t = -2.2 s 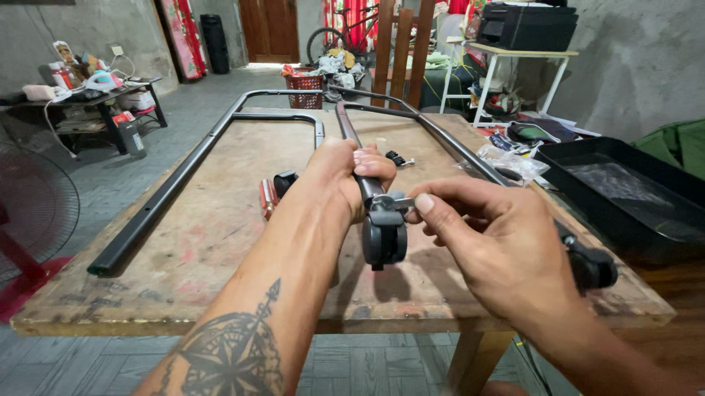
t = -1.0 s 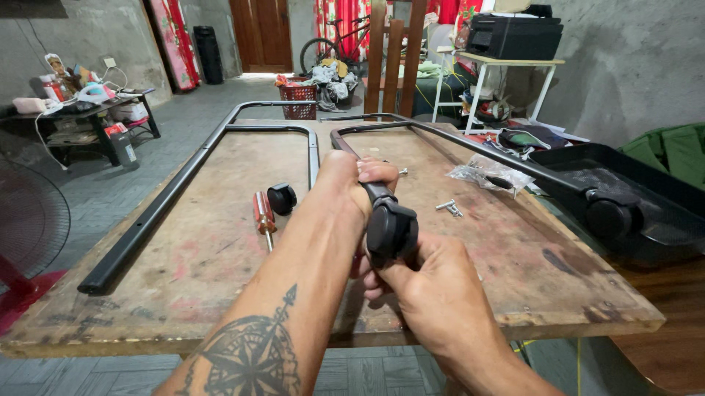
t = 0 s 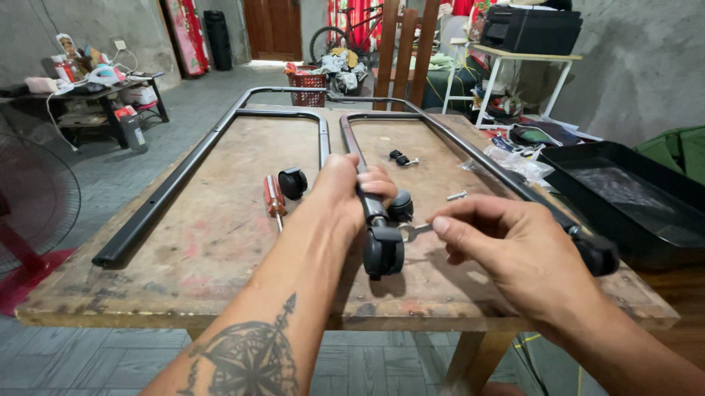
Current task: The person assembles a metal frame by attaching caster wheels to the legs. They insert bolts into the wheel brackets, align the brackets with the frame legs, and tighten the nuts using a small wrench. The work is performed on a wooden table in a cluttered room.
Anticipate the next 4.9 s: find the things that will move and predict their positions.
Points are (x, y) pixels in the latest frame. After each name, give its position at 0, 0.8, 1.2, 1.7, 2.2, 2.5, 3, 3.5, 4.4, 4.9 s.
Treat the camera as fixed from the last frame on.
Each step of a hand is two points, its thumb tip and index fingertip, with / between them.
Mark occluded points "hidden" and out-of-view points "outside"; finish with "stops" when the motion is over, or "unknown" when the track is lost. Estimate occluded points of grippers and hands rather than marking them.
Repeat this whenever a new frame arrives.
dark metal U-shaped frame with caster wheels: (352, 146) (353, 166) (351, 160) (347, 159) stops
small silver wrench: (420, 229) (421, 212) (423, 224) (422, 212) (420, 208) (415, 205) (395, 191) (382, 195) (376, 195) (373, 199)
left hand: (362, 152)/(364, 163) (369, 184)/(382, 193) (366, 179)/(374, 187) (360, 185)/(380, 188) (355, 178)/(375, 177) (357, 180)/(375, 179) (358, 177)/(379, 179) stops
right hand: (441, 226)/(435, 229) (441, 201)/(427, 201) (436, 212)/(423, 201) (434, 204)/(427, 186) (434, 200)/(428, 195) (430, 193)/(425, 188) (405, 175)/(401, 172) (386, 177)/(382, 172) (379, 180)/(378, 172) (368, 184)/(364, 175)

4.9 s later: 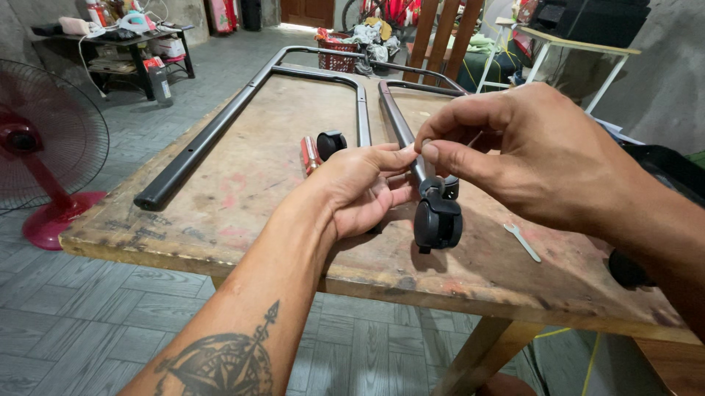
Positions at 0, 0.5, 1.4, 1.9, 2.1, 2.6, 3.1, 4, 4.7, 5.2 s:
small silver wrench: (430, 171) (427, 166) (441, 166) (438, 167) (433, 168) (428, 174) (426, 186) (464, 207) hidden hidden
left hand: (410, 146)/(427, 148) (409, 148)/(428, 149) (412, 143)/(427, 146) (415, 143)/(431, 148) (414, 143)/(432, 149) (412, 150)/(424, 149) (417, 160)/(425, 163) (409, 154)/(423, 160) (409, 139)/(424, 144) (414, 121)/(435, 135)
right hand: (430, 153)/(422, 144) (427, 149)/(425, 138) (449, 148)/(441, 139) (447, 151)/(437, 144) (438, 148)/(427, 140) (423, 157)/(415, 144) (422, 173)/(420, 178) (478, 216)/(482, 219) (442, 229)/(437, 234) (402, 214)/(391, 208)

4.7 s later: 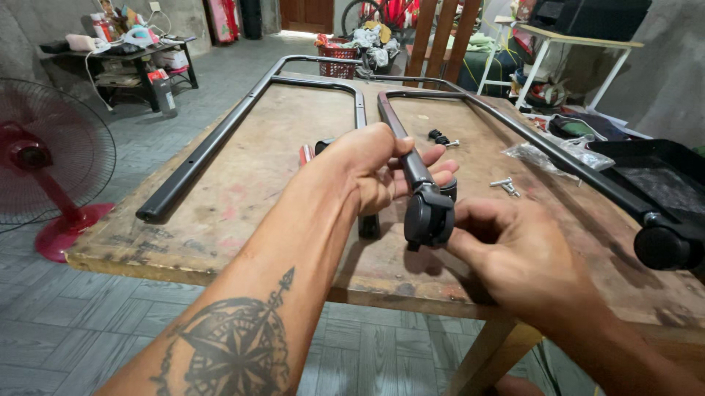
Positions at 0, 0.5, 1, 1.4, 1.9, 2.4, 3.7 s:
dark metal U-shaped frame with caster wheels: (393, 123) (398, 120) (402, 115) (409, 114) (393, 127) (388, 131) (386, 132)
small silver wrench: hidden hidden (411, 185) (432, 195) (456, 206) (437, 180) (419, 188)
left hand: (405, 143)/(420, 148) (409, 126)/(431, 138) (415, 118)/(441, 126) (430, 114)/(454, 121) (399, 133)/(421, 143) (401, 162)/(428, 167) (402, 159)/(420, 164)
right hand: (439, 233)/(435, 238) (397, 220)/(387, 214) (414, 209)/(402, 208) (432, 192)/(423, 186) (463, 215)/(455, 222) (452, 173)/(445, 170) (423, 158)/(422, 152)

